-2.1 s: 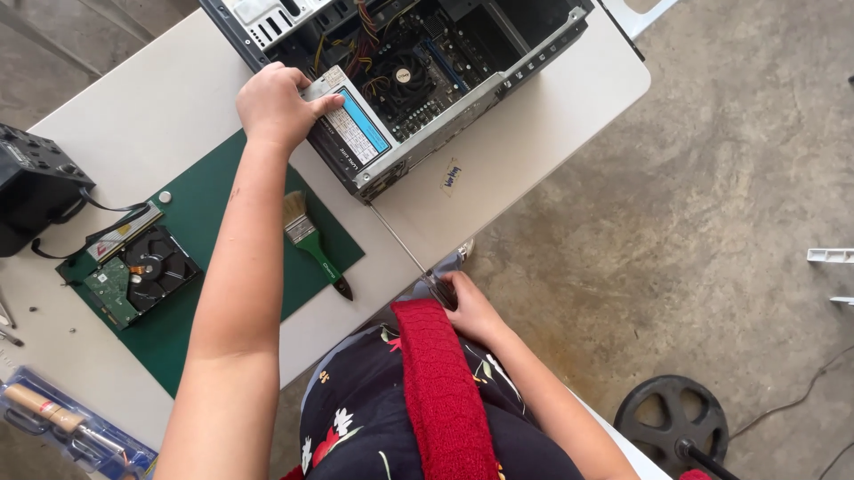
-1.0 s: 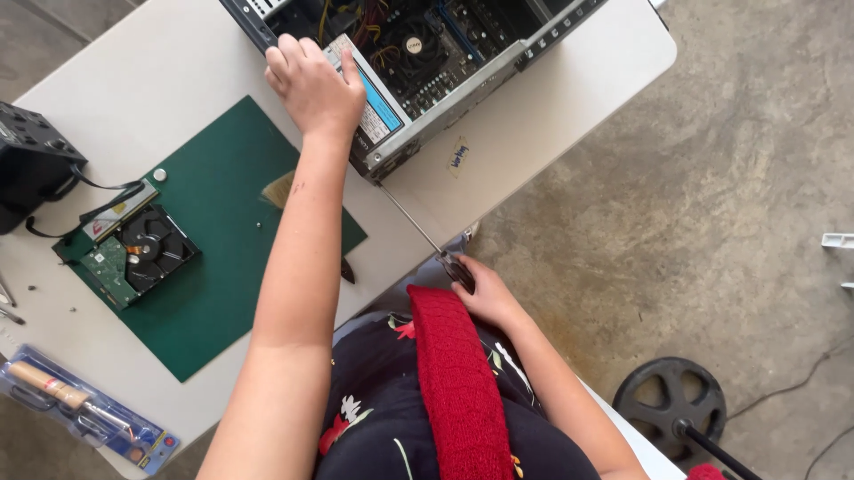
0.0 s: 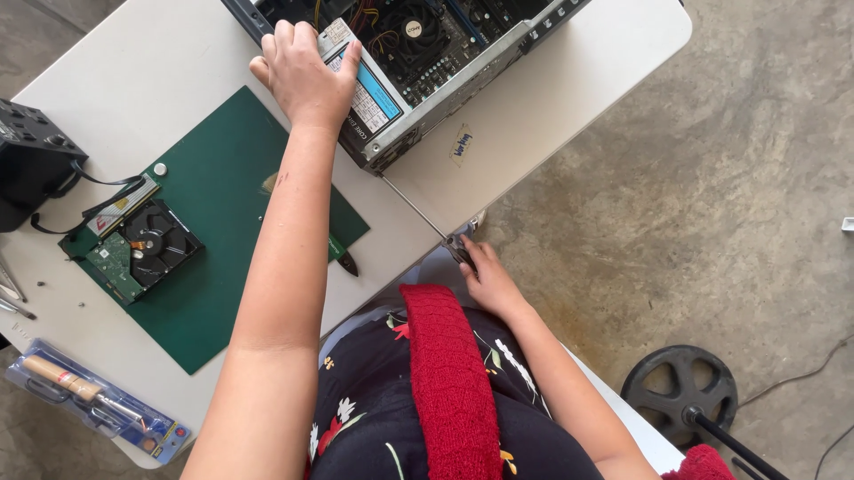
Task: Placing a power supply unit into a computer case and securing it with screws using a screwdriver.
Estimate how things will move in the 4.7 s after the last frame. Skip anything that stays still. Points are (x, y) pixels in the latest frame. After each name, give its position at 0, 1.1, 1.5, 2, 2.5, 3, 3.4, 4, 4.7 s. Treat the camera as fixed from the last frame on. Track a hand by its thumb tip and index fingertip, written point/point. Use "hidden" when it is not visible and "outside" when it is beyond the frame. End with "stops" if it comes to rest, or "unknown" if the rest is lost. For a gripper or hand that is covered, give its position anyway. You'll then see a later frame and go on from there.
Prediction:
long screwdriver with dark translucent handle: (434, 229) (432, 238) (439, 234) (421, 245) (454, 234) (418, 261) (385, 268) (382, 268) (391, 264)
small silver screw: hidden hidden hidden hidden (397, 180) (338, 200) (278, 205) (281, 213) (291, 205)
right hand: (460, 266)/(462, 237) (449, 270)/(460, 259) (467, 237)/(450, 267) (440, 267)/(431, 264) (479, 260)/(478, 269) (450, 302)/(444, 281) (417, 311)/(423, 283) (418, 313)/(426, 283) (421, 303)/(428, 277)

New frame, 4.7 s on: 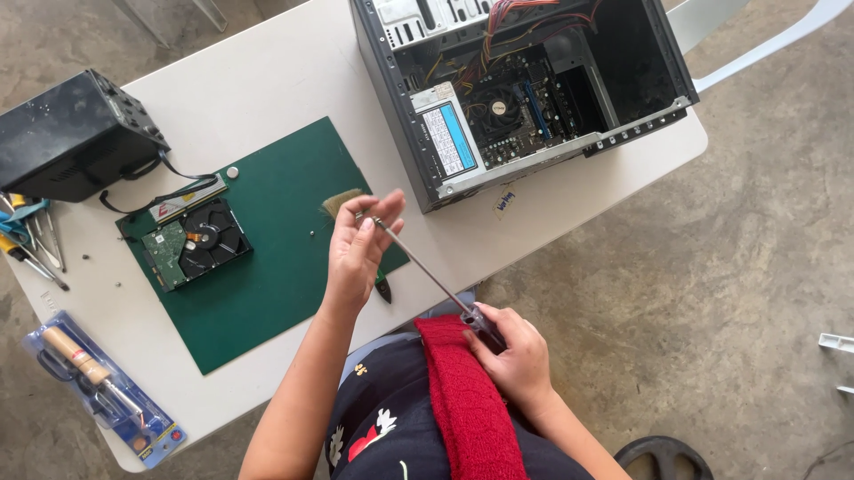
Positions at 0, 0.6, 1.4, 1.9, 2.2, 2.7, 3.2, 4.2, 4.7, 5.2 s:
long screwdriver with dark translucent handle: (444, 291) (497, 290) (483, 282) (477, 282) (475, 285) (478, 287) (480, 289) (488, 289) (486, 291) (484, 296)
small silver screw: (378, 221) (462, 210) (446, 211) (445, 209) hidden hidden hidden hidden hidden hidden
left hand: (366, 219)/(375, 207) (449, 87)/(433, 101) (463, 119)/(437, 90) (467, 119)/(438, 93) (467, 118)/(438, 92) (468, 120)/(438, 92) (468, 118)/(439, 92) (467, 118)/(439, 95) (465, 122)/(436, 101) (464, 124)/(435, 104)
right hand: (467, 331)/(477, 309) (505, 337)/(515, 320) (494, 324)/(503, 307) (497, 318)/(483, 316) (482, 336)/(488, 328) (495, 332)/(494, 337) (502, 333)/(496, 331) (499, 343)/(514, 341) (497, 347)/(516, 341) (496, 345)/(510, 336)

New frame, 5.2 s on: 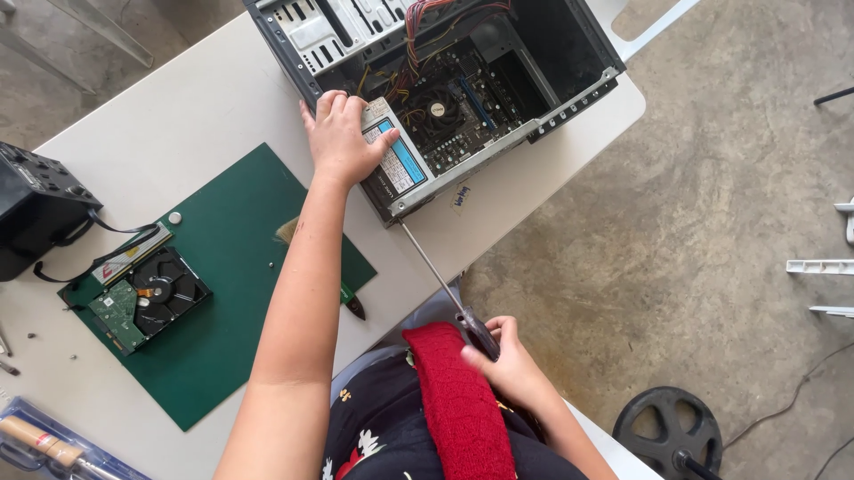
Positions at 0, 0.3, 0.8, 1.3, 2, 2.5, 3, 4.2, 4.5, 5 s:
long screwdriver with dark translucent handle: (452, 297) (461, 293) (456, 291) (457, 296) (452, 294) (456, 294) (453, 294) (517, 110) (501, 105) (524, 88)
left hand: (398, 130)/(367, 113) (399, 131)/(367, 116) (399, 130)/(367, 114) (399, 131)/(367, 114) (399, 131)/(367, 116) (400, 130)/(366, 117) (398, 127)/(367, 116) (448, 186)/(426, 164) (435, 200)/(419, 177) (281, 278)/(268, 269)
right hand: (472, 345)/(486, 332) (490, 338)/(499, 318) (474, 339)/(492, 331) (479, 345)/(492, 334) (465, 345)/(485, 324) (488, 325)/(479, 320) (480, 326)/(466, 308) (548, 159)/(553, 136) (527, 158)/(534, 135) (526, 146)/(545, 127)

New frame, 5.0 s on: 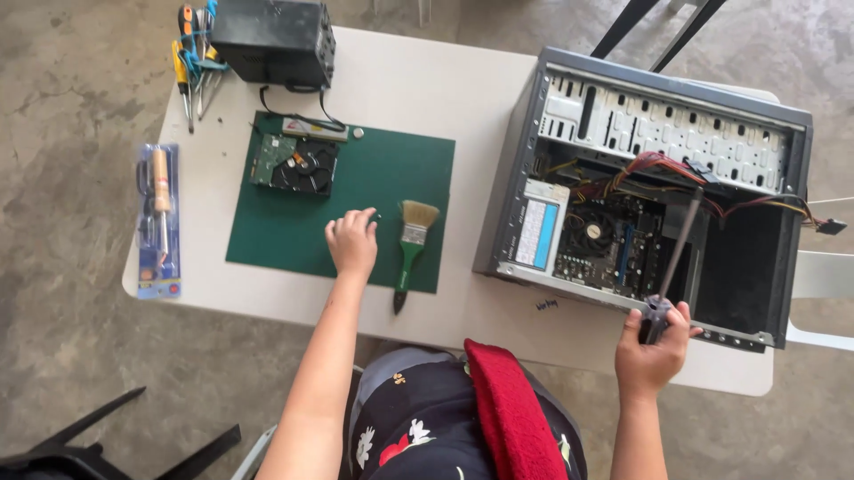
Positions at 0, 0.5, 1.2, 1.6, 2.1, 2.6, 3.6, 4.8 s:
long screwdriver with dark translucent handle: (673, 271) (468, 308) (429, 303) (462, 325) (493, 331) (513, 338) (553, 360) (519, 363)
small silver screw: (378, 217) (383, 216) (394, 214) (435, 236) (466, 244) (481, 255) (553, 270) (525, 282)
left hand: (373, 225)/(373, 212) (377, 202)/(375, 206) (386, 216)/(388, 211) (429, 233)/(432, 228) (461, 240)/(463, 237) (478, 247)/(477, 245) (551, 254)/(546, 213) (550, 197)/(547, 176)
right hand: (632, 311)/(661, 312) (467, 364)/(498, 329) (434, 362)/(452, 329) (465, 379)/(485, 348) (499, 377)/(518, 352) (525, 384)/(538, 357) (540, 410)/(567, 382) (505, 407)/(530, 381)

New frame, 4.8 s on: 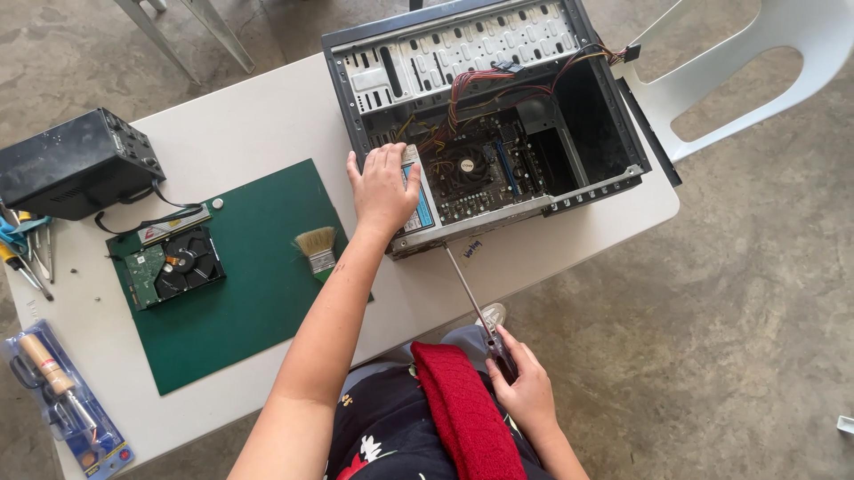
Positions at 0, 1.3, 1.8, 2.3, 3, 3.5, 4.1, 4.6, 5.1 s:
long screwdriver with dark translucent handle: (480, 317) (463, 321) (488, 315) (488, 315) (484, 313) (485, 314) (483, 313) (480, 318) (477, 334)
small silver screw: (446, 247) (398, 258) (441, 242) (449, 244) (445, 244) (447, 247) (444, 243) hidden hidden
left hand: (416, 164)/(405, 147) (387, 249)/(395, 247) (412, 228)/(411, 210) (436, 233)/(437, 215) (436, 233)/(436, 215) (439, 237)/(436, 214) (436, 238)/(435, 214) (439, 244)/(435, 213) (456, 301)/(474, 286)
right hand: (490, 362)/(498, 327) (490, 365)/(490, 329) (505, 368)/(511, 329) (501, 365)/(507, 327) (499, 365)/(505, 327) (498, 363)/(504, 326) (495, 362)/(501, 330) (500, 350)/(495, 354) (498, 343)/(472, 364)

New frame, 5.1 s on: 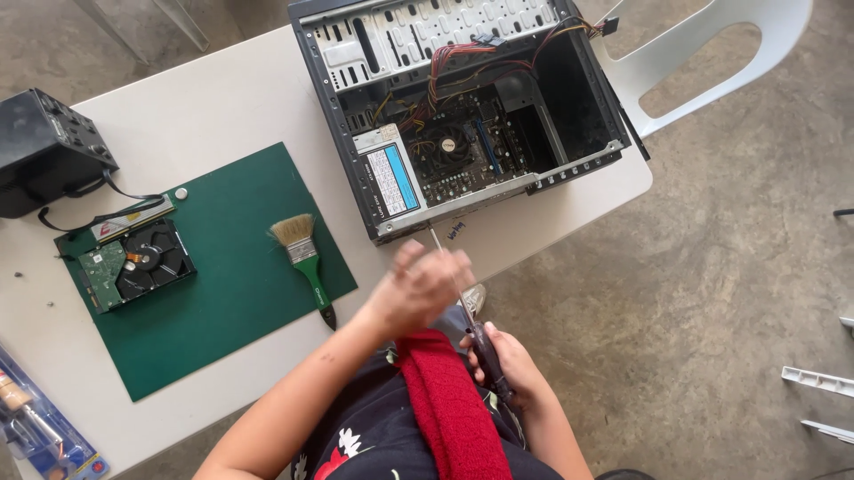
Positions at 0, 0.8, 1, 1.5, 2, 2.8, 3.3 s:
long screwdriver with dark translucent handle: (468, 315) (468, 312) (467, 309) (466, 311) (473, 306) (463, 295) (463, 298)
left hand: (447, 283)/(466, 267) (465, 314)/(491, 317) (480, 334)/(484, 337) (477, 329)/(498, 334) (470, 314)/(490, 279) (410, 227)/(413, 170) (407, 224)/(419, 175)
right hand: (489, 323)/(464, 344) (511, 357)/(488, 350) (508, 349)/(487, 356) (511, 361)/(486, 361) (503, 361)/(500, 350) (484, 341)/(483, 323) (498, 335)/(478, 329)

